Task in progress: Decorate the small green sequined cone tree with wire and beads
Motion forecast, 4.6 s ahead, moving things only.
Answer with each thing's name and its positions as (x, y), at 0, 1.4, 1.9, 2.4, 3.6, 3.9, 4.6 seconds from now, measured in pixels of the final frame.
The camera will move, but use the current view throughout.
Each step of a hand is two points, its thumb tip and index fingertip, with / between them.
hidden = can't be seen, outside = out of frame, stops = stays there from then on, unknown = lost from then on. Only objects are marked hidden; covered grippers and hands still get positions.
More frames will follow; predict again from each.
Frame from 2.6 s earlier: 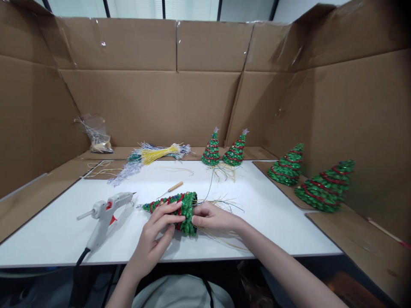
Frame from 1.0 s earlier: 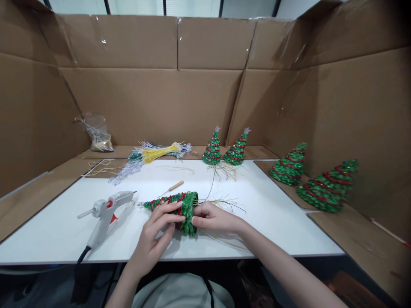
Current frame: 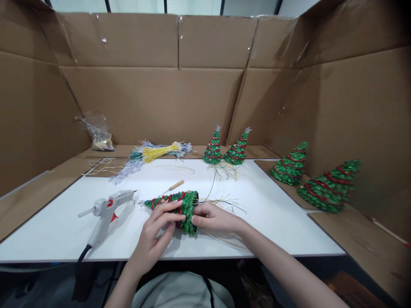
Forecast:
right hand: (190, 222)/(201, 229) (190, 221)/(197, 229) (191, 221)/(197, 230) (190, 221)/(199, 228) (199, 220)/(207, 224) (192, 168)/(199, 176) (195, 173)/(196, 171)

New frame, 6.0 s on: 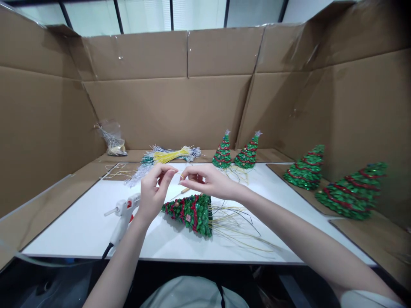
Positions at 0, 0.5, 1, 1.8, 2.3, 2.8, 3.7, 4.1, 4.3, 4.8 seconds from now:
thin yellow wire strand: (179, 172) (181, 179) (186, 182) (186, 185) (184, 184) (188, 185) (197, 180) (201, 176) (197, 173) (163, 168)
left hand: (172, 170)/(176, 173) (179, 177)/(179, 186) (183, 183)/(185, 189) (183, 186)/(183, 191) (181, 185)/(180, 190) (186, 185)/(179, 197) (182, 190)/(173, 204) (179, 190)/(177, 203) (173, 187)/(173, 198) (180, 191)/(179, 197)
right hand: (181, 183)/(183, 186) (180, 184)/(184, 197) (185, 187)/(191, 198) (185, 187)/(190, 195) (184, 189)/(190, 193) (187, 189)/(193, 194) (213, 172)/(218, 177) (222, 161)/(223, 163) (221, 170)/(222, 170) (203, 217)/(207, 198)

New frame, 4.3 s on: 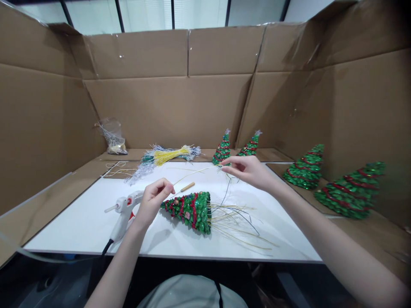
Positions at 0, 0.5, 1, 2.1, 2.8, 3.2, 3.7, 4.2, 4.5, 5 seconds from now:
thin yellow wire strand: (196, 171) (164, 166) (153, 193) (163, 196) (168, 189) (172, 191) (162, 213) (162, 220) (164, 214) (171, 212)
left hand: (173, 184)/(173, 196) (180, 189)/(179, 195) (181, 197)/(181, 197) (193, 200)/(192, 201) (199, 196)/(198, 198) (200, 198)/(201, 200) (201, 196)/(199, 196) (200, 198)/(200, 196) stops
right hand: (221, 168)/(221, 169) (202, 214)/(206, 197) (204, 219)/(201, 196) (208, 214)/(198, 187) (206, 204)/(209, 198) (205, 202)/(213, 207) (205, 202)/(211, 206) (206, 202)/(209, 204) stops

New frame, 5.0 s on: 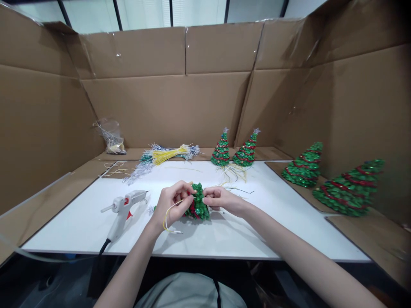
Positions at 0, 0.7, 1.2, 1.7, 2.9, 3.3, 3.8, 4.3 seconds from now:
thin yellow wire strand: (168, 211) (176, 202) (174, 191) (173, 188) (178, 188) (183, 187) (189, 194) (189, 195)
right hand: (202, 201)/(205, 203) (202, 201)/(205, 206) (202, 202)/(209, 206) (202, 202)/(212, 206) stops

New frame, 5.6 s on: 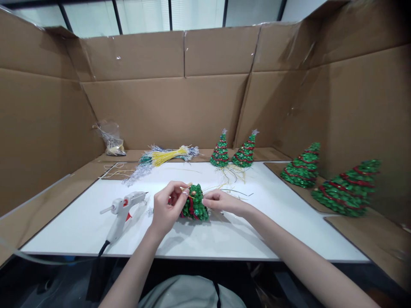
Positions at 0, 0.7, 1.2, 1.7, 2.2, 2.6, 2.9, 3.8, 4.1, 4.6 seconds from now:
left hand: (187, 191)/(187, 190) (186, 190)/(188, 191) (186, 191)/(189, 190) (192, 196)/(193, 198) (186, 190)/(188, 193) (191, 193)/(194, 197) (189, 195)/(193, 193) (192, 193)/(192, 195) (192, 195)/(192, 196) (190, 197)/(189, 200)
right hand: (200, 202)/(213, 208) (201, 201)/(211, 210) (201, 201)/(211, 211) (202, 200)/(214, 210) (201, 200)/(212, 211) (200, 204)/(214, 210) (200, 204)/(214, 210) (203, 203)/(204, 209) (203, 205)/(202, 207) (200, 204)/(205, 209)

